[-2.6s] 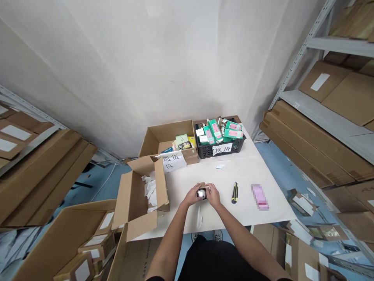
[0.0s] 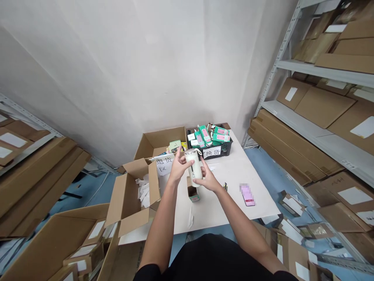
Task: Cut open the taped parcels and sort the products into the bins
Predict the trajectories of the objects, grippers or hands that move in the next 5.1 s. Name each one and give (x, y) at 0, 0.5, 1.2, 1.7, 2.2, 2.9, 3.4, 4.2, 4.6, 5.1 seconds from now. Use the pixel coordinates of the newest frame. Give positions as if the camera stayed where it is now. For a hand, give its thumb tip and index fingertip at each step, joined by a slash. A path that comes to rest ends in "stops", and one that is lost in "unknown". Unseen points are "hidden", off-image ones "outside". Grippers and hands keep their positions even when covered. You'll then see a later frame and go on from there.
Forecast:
cream-colored bottle: (194, 166) (191, 165) (188, 167) (184, 173) (189, 186) (193, 188) hidden hidden hidden hidden
left hand: (195, 160)/(180, 145) (194, 162)/(178, 147) (189, 164)/(177, 151) (183, 168)/(183, 158) (187, 186)/(190, 178) (190, 190)/(190, 183) (189, 190)/(190, 182) (190, 192)/(191, 187) stops
right hand: (191, 180)/(202, 156) (189, 181)/(201, 157) (187, 182)/(198, 159) (196, 189)/(195, 176) (199, 188)/(199, 193) (196, 188)/(196, 189) (191, 197)/(192, 188) (194, 191)/(194, 190) stops

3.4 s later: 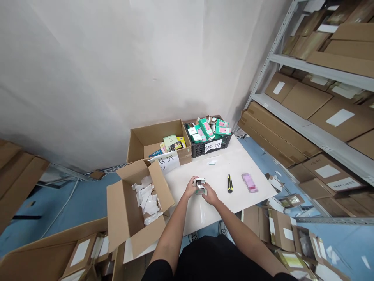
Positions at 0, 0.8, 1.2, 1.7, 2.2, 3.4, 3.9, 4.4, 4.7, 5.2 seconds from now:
green and pink product box: (200, 187) (201, 185) (201, 185) (201, 185) (201, 181) (198, 128) (194, 128) (195, 129) (198, 127) (198, 128)
open carton with packing paper: (140, 205) (140, 205) (140, 205) (140, 205) (140, 205) (140, 205) (140, 205) (140, 205) (140, 205) (149, 200)
left hand: (199, 188)/(199, 179) (200, 189)/(200, 184) (199, 189)/(200, 184) (200, 190)/(200, 185) (200, 187)/(195, 179) (197, 125)/(193, 122) (200, 136)/(197, 129) unknown
right hand: (203, 194)/(202, 185) (206, 188)/(204, 187) (204, 189)/(203, 186) (205, 190)/(202, 187) (202, 188)/(203, 183) (204, 127)/(202, 124) (200, 135)/(197, 131) (203, 134)/(201, 128) (203, 138)/(201, 130) (161, 187)/(156, 176)

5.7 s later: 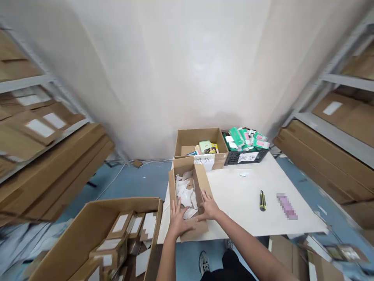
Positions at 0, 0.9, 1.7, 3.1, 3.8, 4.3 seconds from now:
open carton with packing paper: (188, 195) (281, 182) outside hidden hidden hidden
left hand: (193, 226)/(189, 208) (291, 220)/(291, 219) outside (236, 231)/(236, 215) outside outside
right hand: (197, 221)/(199, 208) (309, 230)/(310, 226) outside (257, 224)/(256, 210) (128, 269)/(120, 256) (91, 276)/(75, 272)

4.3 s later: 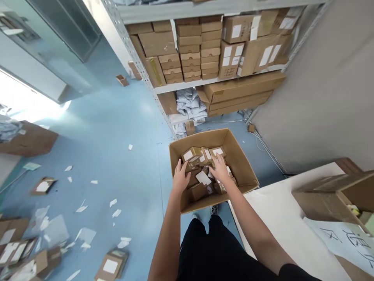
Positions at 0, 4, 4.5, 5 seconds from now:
left hand: (189, 172)/(187, 161) (191, 170)/(188, 169) (195, 152)/(189, 149) (187, 157)/(182, 159)
right hand: (210, 167)/(210, 156) (208, 166)/(208, 164) (204, 148)/(206, 143) (194, 154)/(196, 149)

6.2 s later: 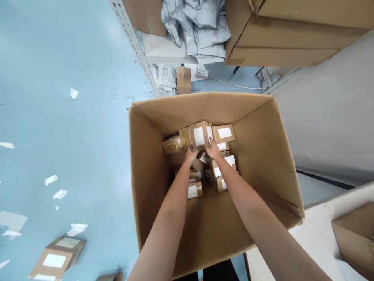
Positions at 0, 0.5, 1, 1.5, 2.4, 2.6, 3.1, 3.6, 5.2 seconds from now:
square brown parcel with white labels: (200, 135) (201, 137) (190, 185) (191, 195) (195, 193) (195, 193) (195, 193) (195, 193) hidden
flat brown parcel with white label: (224, 133) (224, 133) (224, 133) (224, 133) (219, 134) (215, 135) (219, 137) outside outside
right hand: (205, 146)/(208, 136) (208, 148)/(210, 143) (207, 186)/(203, 180) (213, 169)/(212, 155) (227, 145)/(232, 136) (223, 144)/(227, 135) (233, 150)/(236, 134) outside outside

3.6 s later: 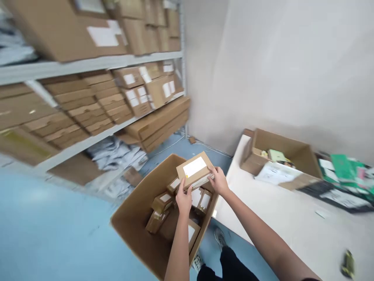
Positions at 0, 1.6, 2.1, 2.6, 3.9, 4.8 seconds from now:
yellow and black utility knife: (348, 264) outside (347, 216) (317, 207) (356, 229) (355, 235)
flat brown parcel with white label: (195, 170) (297, 214) (306, 215) (301, 213) (301, 211) (295, 209)
left hand: (193, 188)/(185, 179) (297, 223)/(283, 202) (295, 225)/(290, 204) (292, 224)/(288, 202) (296, 220)/(291, 206) (290, 217)/(287, 206)
right hand: (210, 177)/(208, 167) (347, 256)/(349, 257) (316, 222)/(314, 211) (302, 216)/(297, 206) (327, 226)/(324, 226) (320, 226)/(327, 236)

